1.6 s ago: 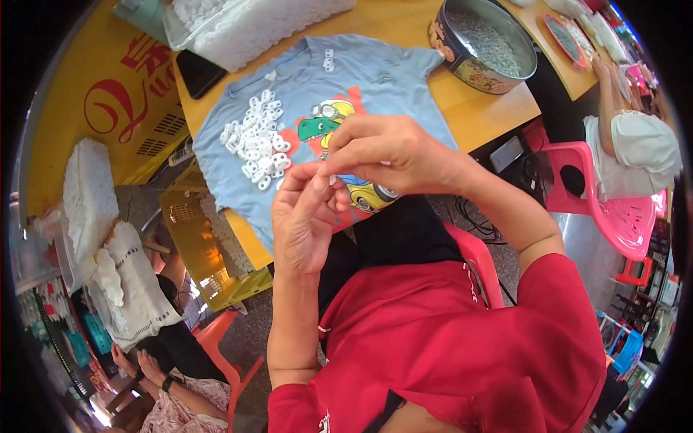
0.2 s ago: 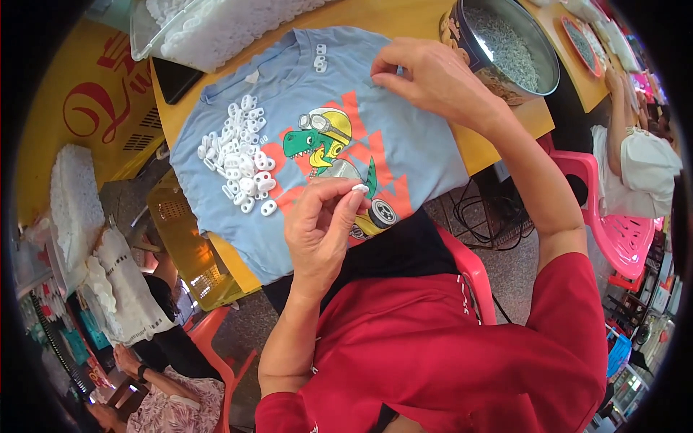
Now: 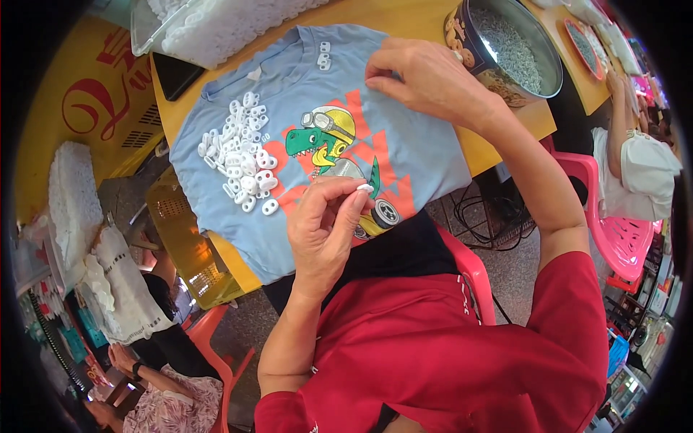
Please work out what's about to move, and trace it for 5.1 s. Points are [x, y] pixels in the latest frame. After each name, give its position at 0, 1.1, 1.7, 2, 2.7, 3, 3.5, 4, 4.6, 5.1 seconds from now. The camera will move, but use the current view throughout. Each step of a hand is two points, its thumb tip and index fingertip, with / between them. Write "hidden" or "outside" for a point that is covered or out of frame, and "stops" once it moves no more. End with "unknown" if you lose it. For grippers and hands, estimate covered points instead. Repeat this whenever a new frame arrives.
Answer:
white plastic cord-lock insert: [365, 188] [363, 184] [362, 183] [358, 183] [358, 184] [358, 184] [340, 175] [341, 177] [343, 177] [333, 175]
left hand: [361, 197]/[360, 186] [359, 194]/[360, 183] [358, 192]/[359, 181] [354, 192]/[355, 181] [352, 192]/[353, 180] [351, 191]/[351, 180] [335, 183]/[338, 172] [337, 185]/[340, 174] [340, 185]/[342, 177] [327, 180]/[330, 171]
right hand: [379, 79]/[379, 71] [368, 73]/[371, 64] [365, 74]/[366, 64] [368, 48]/[370, 40] [366, 73]/[367, 66] [372, 65]/[372, 55] [362, 164]/[347, 155] [358, 177]/[340, 153] [356, 179]/[340, 162] [353, 173]/[337, 159]

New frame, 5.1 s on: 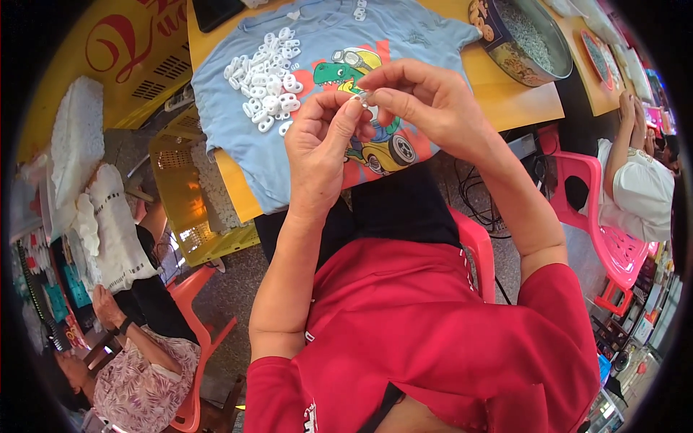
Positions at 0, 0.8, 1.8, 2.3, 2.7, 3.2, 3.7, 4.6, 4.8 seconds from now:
left hand: [353, 103]/[354, 100] [356, 107]/[367, 114] stops
right hand: [379, 97]/[364, 87] [381, 104]/[373, 99] [376, 103]/[376, 99] [379, 102]/[378, 94] [380, 102]/[378, 95] [381, 101]/[376, 100] [380, 103]/[381, 96] [388, 106]/[395, 97] [384, 107]/[388, 99]

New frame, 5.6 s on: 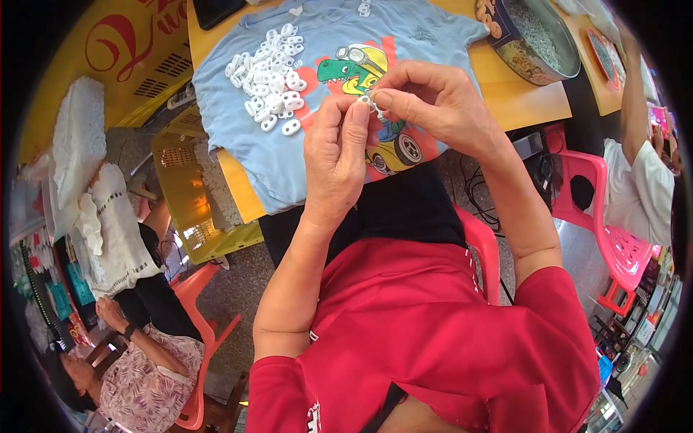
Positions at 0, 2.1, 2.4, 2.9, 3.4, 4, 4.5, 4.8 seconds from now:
white plastic cord-lock insert: [365, 101] [363, 99] [354, 91] [360, 100] [366, 112] [381, 124] [380, 128] [361, 122]
left hand: [360, 105]/[370, 111] [359, 106]/[369, 108] [353, 97]/[364, 102] [348, 101]/[365, 112] [359, 115]/[369, 129] [374, 127]/[378, 142] [376, 132]/[382, 143] [351, 122]/[365, 138]
right hand: [383, 99]/[378, 98] [379, 100]/[375, 102] [369, 94]/[370, 94] [395, 92]/[391, 88] [390, 118]/[387, 102] [398, 128]/[405, 126] [391, 134]/[397, 133] [393, 117]/[399, 122]

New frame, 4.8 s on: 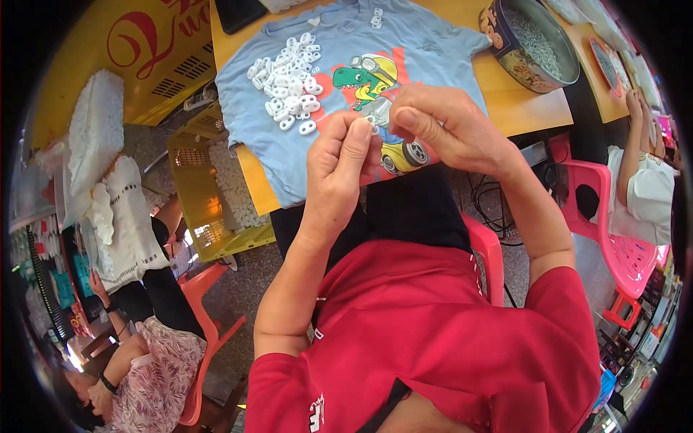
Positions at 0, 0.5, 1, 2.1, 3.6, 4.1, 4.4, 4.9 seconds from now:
white plastic cord-lock insert: [371, 123] [378, 146] [366, 167] [277, 183] [347, 103] stops
white oval cord-lock shell: [306, 128] [306, 128] [306, 128] [319, 127] [365, 88] [363, 89] [363, 88] [357, 94]
left hand: [362, 123]/[375, 138] [368, 147]/[376, 161] [358, 168]/[370, 177] [269, 187]/[282, 191] [345, 110]/[352, 117] stops
right hand: [400, 119]/[406, 124] [391, 147]/[401, 144] [376, 169]/[385, 165] [323, 133]/[321, 119] [390, 86]/[378, 80] [386, 89]/[377, 83] [386, 90]/[378, 82] [375, 100]/[370, 87]

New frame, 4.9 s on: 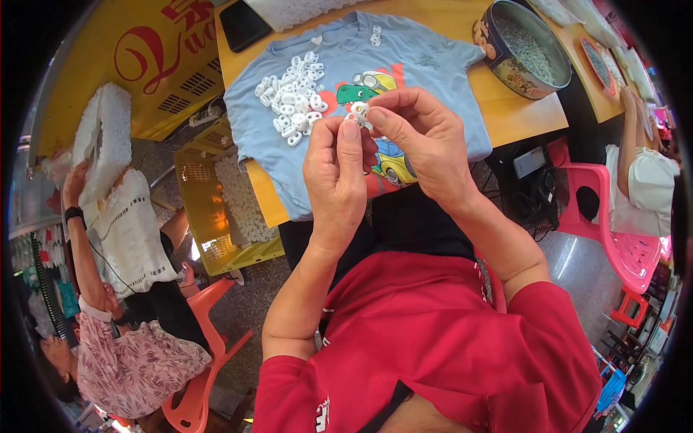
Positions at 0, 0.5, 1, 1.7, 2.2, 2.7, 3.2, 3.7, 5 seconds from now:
white plastic cord-lock insert: [352, 118] [353, 122] [354, 123] [356, 132] hidden hidden hidden hidden hidden
white oval cord-lock shell: [361, 110] [362, 114] [360, 119] [363, 124] [360, 142] [355, 141] [245, 168] hidden hidden
white plastic cord-lock insert: [376, 38] [376, 38] [376, 38] [376, 38] [376, 38] [376, 38] [376, 38] [376, 38] [386, 102]
left hand: [351, 125]/[361, 131] [348, 127]/[358, 141] [350, 129]/[359, 143] [357, 136]/[347, 113] [356, 158]/[365, 102] [360, 153]/[380, 113] [249, 169]/[250, 150] [212, 187]/[231, 183] [369, 113]/[377, 104]
right hand: [377, 116]/[372, 104] [372, 126]/[361, 102] [372, 129]/[360, 110] [377, 125]/[353, 115] [372, 141]/[347, 132] [373, 146]/[353, 136] [375, 128]/[361, 113] [447, 44]/[441, 42] [399, 96]/[387, 94]

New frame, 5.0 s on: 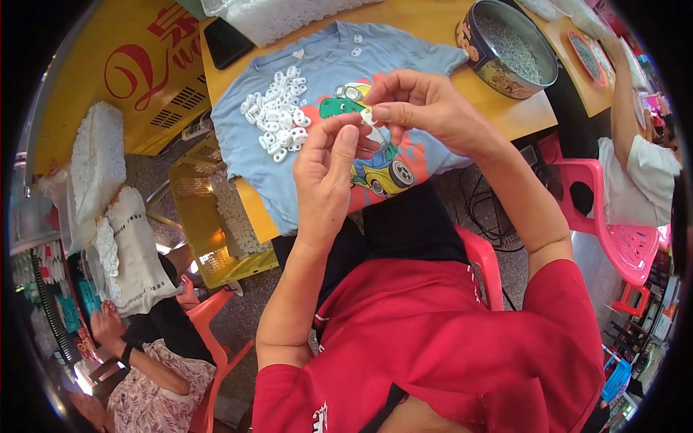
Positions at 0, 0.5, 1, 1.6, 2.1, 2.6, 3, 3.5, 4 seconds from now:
white plastic cord-lock insert: [367, 116] [363, 132] [363, 135] [364, 144] [367, 154] [346, 162] [287, 173] [285, 170] [313, 163]
white oval cord-lock shell: hidden hidden hidden hidden hidden hidden [302, 119] [303, 117] [334, 122]
left hand: [350, 128]/[359, 118] [354, 134]/[360, 134] [358, 138]/[363, 141] [355, 148]/[371, 154] [359, 157]/[371, 161] [341, 165]/[353, 172] [280, 178]/[298, 188] [279, 175]/[296, 186] [304, 170]/[329, 171]
right hand: [379, 109]/[368, 107] [383, 129]/[367, 124] [381, 131]/[370, 127] [383, 141]/[382, 130] [384, 159]/[388, 149] [364, 162]/[362, 155] [305, 109]/[304, 100] [312, 116]/[303, 110] [348, 117]/[330, 112]

